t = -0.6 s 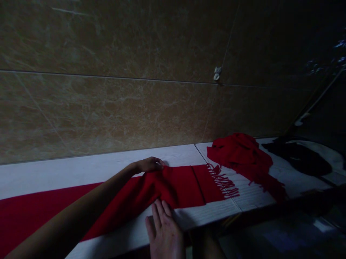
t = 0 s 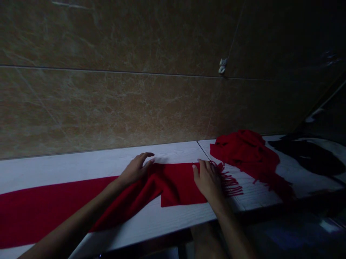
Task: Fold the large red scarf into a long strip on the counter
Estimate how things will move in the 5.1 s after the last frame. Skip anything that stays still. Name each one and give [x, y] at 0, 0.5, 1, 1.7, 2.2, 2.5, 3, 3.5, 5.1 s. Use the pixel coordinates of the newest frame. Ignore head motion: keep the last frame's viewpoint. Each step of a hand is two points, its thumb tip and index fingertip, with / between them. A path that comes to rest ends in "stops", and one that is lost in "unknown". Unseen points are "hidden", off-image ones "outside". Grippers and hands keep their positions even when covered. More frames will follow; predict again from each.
long red fringed scarf: [76, 201] [102, 202] [72, 208] [76, 208] [71, 209] [80, 208] [88, 203] [93, 202] [117, 197]
left hand: [154, 160]/[154, 157] [79, 210]/[96, 198] [113, 201]/[120, 193] [173, 198]/[174, 201] [171, 170]/[173, 165] [176, 166]/[177, 167] [178, 164]/[176, 168] [180, 165]/[178, 169] outside
right hand: [194, 167]/[196, 162] [193, 178]/[192, 167] stops

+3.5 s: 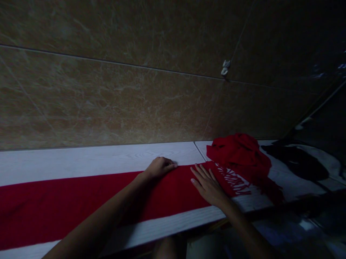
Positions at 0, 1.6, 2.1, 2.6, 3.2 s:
long red fringed scarf: [81, 204] [108, 196] [99, 195] [102, 203] [87, 209]
left hand: [177, 166]/[174, 170] outside outside [12, 187]/[31, 183] [22, 213]/[42, 189]

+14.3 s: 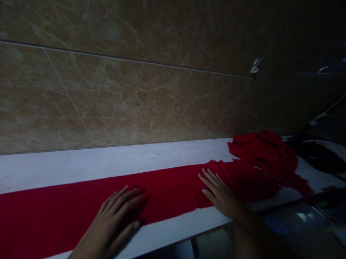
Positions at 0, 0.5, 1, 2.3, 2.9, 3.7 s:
long red fringed scarf: [151, 196] [146, 198] [149, 199] [158, 202] [131, 209] [124, 208]
left hand: [136, 224]/[144, 199] [128, 233]/[136, 197] [135, 206]/[136, 181] [138, 206]/[145, 191] outside [42, 205]/[49, 187]
right hand: [204, 190]/[197, 176] [201, 199]/[193, 184] [193, 190]/[190, 173] [163, 198]/[158, 177] [134, 217]/[134, 191] [110, 208]/[113, 186]

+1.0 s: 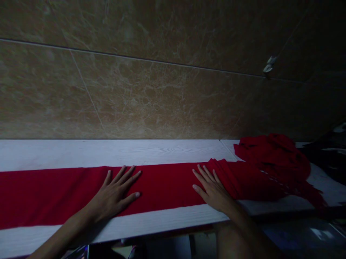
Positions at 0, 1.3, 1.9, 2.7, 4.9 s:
long red fringed scarf: [151, 189] [159, 192] [135, 195] [128, 192] [128, 189]
left hand: [138, 192]/[140, 171] [141, 191]/[148, 180] [16, 185]/[15, 174] [64, 182]/[69, 167] outside
right hand: [193, 185]/[192, 170] [163, 188]/[161, 169] [137, 201]/[138, 180] [117, 191]/[121, 173] [107, 194]/[113, 175]

